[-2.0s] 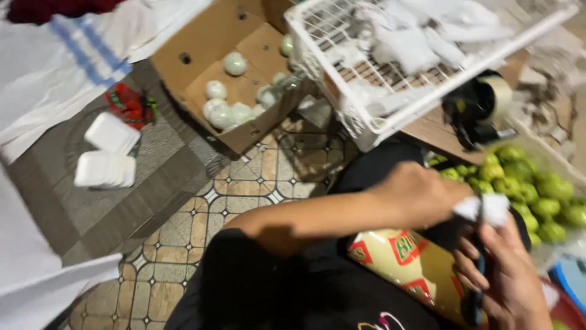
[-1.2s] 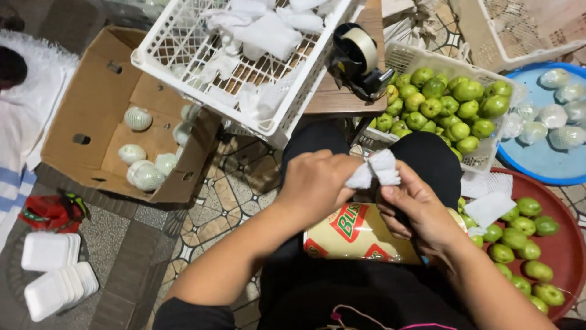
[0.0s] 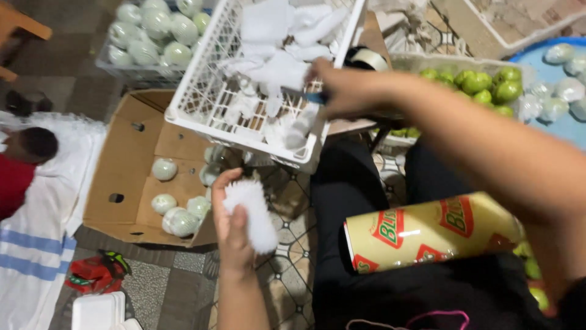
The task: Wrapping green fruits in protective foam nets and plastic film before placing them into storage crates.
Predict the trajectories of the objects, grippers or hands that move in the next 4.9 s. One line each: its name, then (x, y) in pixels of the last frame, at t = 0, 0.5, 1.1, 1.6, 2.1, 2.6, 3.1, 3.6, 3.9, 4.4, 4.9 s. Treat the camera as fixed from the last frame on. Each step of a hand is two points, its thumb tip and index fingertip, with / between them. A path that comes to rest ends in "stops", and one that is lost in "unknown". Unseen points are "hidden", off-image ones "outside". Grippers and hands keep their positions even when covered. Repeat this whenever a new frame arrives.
white foam net sleeve: (251, 215) (300, 231) (452, 175) (422, 173) (399, 172) (498, 185) (469, 200) (478, 150) (425, 135) (441, 140) (430, 149)
large green guava: hidden hidden hidden hidden (494, 66) (490, 109) (482, 192) (482, 154) (440, 150) (460, 154) (437, 165)
blue-handled knife: (314, 96) (525, 226) hidden hidden hidden hidden hidden hidden hidden hidden hidden
left hand: (250, 203)/(239, 169) (303, 201)/(309, 190) (453, 173)/(441, 175) unknown
right hand: (334, 120)/(321, 84) (549, 236)/(542, 237) (522, 183)/(507, 191) (467, 73)/(484, 59) (517, 47)/(489, 56) (532, 104)/(480, 91) unknown

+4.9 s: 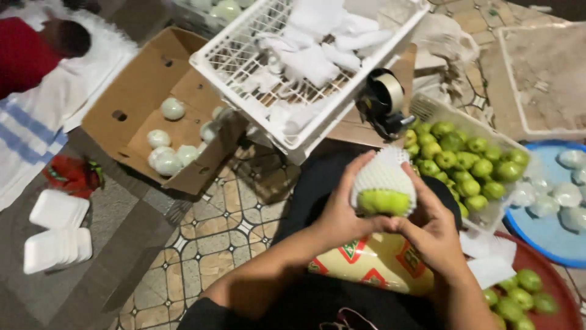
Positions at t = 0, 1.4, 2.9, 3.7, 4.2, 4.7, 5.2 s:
white foam net sleeve: (384, 176) (463, 183) (476, 239) (473, 240) (488, 241) (419, 296) (489, 300)
large green guava: (384, 192) (463, 184) (476, 239) (473, 240) (488, 241) (422, 295) (489, 300)
yellow Bliss plastic film roll: (375, 263) (375, 263) (394, 256) (395, 255) (399, 254) (396, 244) (402, 247)
left hand: (392, 222)/(372, 156) (421, 246)/(424, 189) (384, 266)/(392, 257) (397, 258)/(394, 254) (392, 265)/(396, 254) (394, 258)/(406, 246) (376, 278)/(386, 277)
right hand: (393, 221)/(404, 170) (488, 208)/(464, 176) (504, 252)/(471, 224) (498, 253)/(472, 225) (518, 257)/(485, 222) outside/(417, 270) (534, 317)/(463, 257)

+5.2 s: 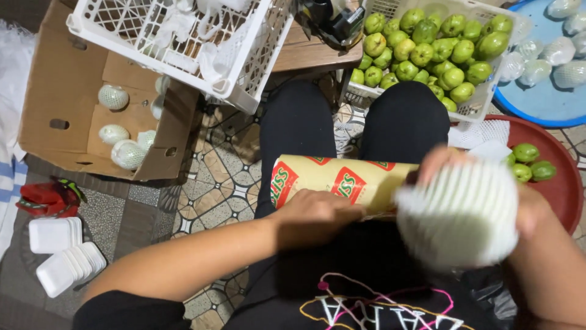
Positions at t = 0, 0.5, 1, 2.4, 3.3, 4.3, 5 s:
white foam net sleeve: (456, 215) (366, 175) (355, 207) (367, 201) (360, 193) (368, 169) (375, 196)
large green guava: (456, 215) (368, 175) (355, 206) (367, 199) (360, 193) (368, 169) (375, 196)
yellow Bliss plastic film roll: (353, 188) (326, 221) (326, 221) (326, 221) (354, 198) (387, 243) (387, 243)
blue-handled knife: hidden hidden hidden hidden hidden (480, 251) (444, 224)
piece of clear plastic film: hidden (404, 233) (377, 195) (391, 204) (366, 193) (396, 167) (401, 190)
left hand: (346, 221)/(356, 215) (394, 269)/(389, 266) (360, 166)/(366, 174) (353, 248)/(385, 194) (362, 214)/(366, 169) (366, 199)/(368, 138) (368, 233)/(373, 157)
right hand: (506, 223)/(423, 171) (384, 210)/(363, 161) (417, 147)/(362, 147) (366, 166)/(348, 175) (396, 190)/(399, 153) (530, 281)/(511, 249) (492, 242)/(472, 216)

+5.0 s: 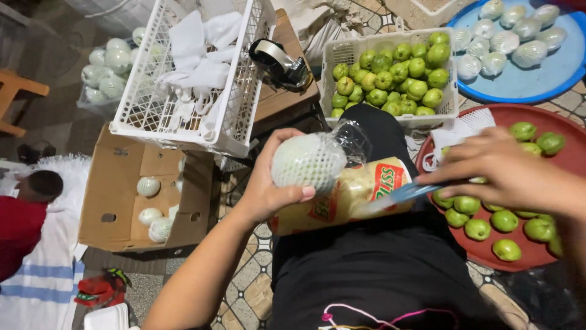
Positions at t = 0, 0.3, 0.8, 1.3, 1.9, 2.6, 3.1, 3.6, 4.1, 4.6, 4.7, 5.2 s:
white foam net sleeve: (308, 165) (317, 169) (285, 157) (302, 174) (305, 181) (285, 189) (296, 202) (303, 194) (311, 198) (308, 196) (308, 199) (308, 205)
large green guava: (308, 165) (317, 169) (285, 157) (302, 174) (305, 181) (285, 184) (297, 198) (302, 189) (310, 193) (307, 192) (307, 194) (305, 197)
blue-handled knife: (401, 195) (438, 189) (484, 182) hidden hidden hidden hidden hidden hidden hidden hidden hidden
piece of clear plastic film: (325, 156) (333, 161) (292, 167) (302, 184) (313, 180) (290, 183) (305, 198) (308, 188) (309, 183) (307, 184) (306, 185) (300, 186)
left hand: (307, 192)/(301, 139) (313, 202)/(311, 131) (258, 164)/(285, 147) (275, 186)/(312, 166) (320, 208)/(287, 152) (309, 212)/(264, 165) (312, 230)/(280, 171) (320, 211)/(295, 164) (326, 211)/(305, 170) (323, 216)/(304, 170) (325, 215)/(305, 171) (309, 196)/(313, 178)
right hand: (446, 200)/(420, 182) (357, 177)/(342, 161) (521, 191)/(516, 194) (428, 178)/(427, 165) (347, 204)/(338, 164) (314, 206)/(318, 193) (319, 174)/(317, 174) (328, 188)/(326, 179) (329, 146)/(327, 154) (308, 194)/(317, 190) (309, 186)/(314, 169) (291, 186)/(299, 186)

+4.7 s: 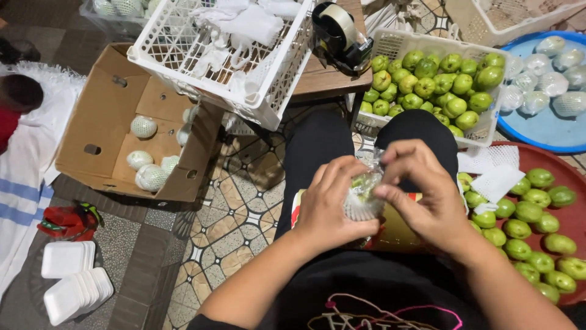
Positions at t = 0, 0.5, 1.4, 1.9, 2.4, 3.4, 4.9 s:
white foam net sleeve: (362, 202) (365, 210) (361, 180) (368, 159) (326, 157) (341, 166) (341, 164)
large green guava: (362, 196) (364, 201) (361, 180) (368, 159) (326, 157) (341, 166) (341, 164)
piece of clear plastic film: (367, 188) (361, 187) (353, 173) (362, 158) (332, 157) (341, 166) (341, 164)
left hand: (375, 224)/(369, 172) (366, 200)/(372, 181) (327, 144)/(355, 149) (340, 143)/(334, 156) (295, 143)/(333, 147) (310, 155)/(346, 153) (331, 160)/(329, 138)
right hand: (375, 191)/(387, 174) (356, 185)/(364, 188) (367, 218)/(365, 141) (353, 186)/(378, 141) (359, 90)/(351, 66) (360, 37)/(358, 41) (354, 115)/(336, 81)

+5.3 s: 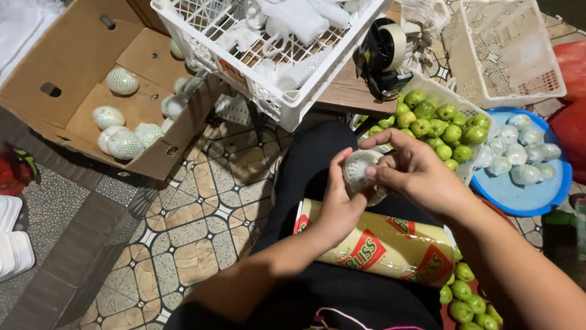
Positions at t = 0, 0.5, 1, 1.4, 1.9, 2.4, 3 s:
white foam net sleeve: (363, 174) (366, 173) (371, 175) (370, 177) (386, 209) (380, 215) (380, 217)
large green guava: (363, 174) (366, 173) (371, 175) (370, 177) (386, 209) (382, 213) (382, 218)
piece of clear plastic film: (363, 174) (366, 173) (371, 175) (370, 177) (384, 205) (383, 217) (385, 225)
left hand: (367, 196)/(351, 149) (378, 190)/(352, 146) (382, 193)/(352, 149) (371, 193)/(353, 155) (373, 237)/(370, 194) (387, 246)/(379, 181) (386, 245)/(387, 191)
right hand: (370, 173)/(364, 143) (380, 179)/(375, 151) (386, 186)/(394, 147) (379, 193)/(401, 146) (417, 226)/(382, 182) (404, 236)/(401, 227) (402, 217)/(412, 202)

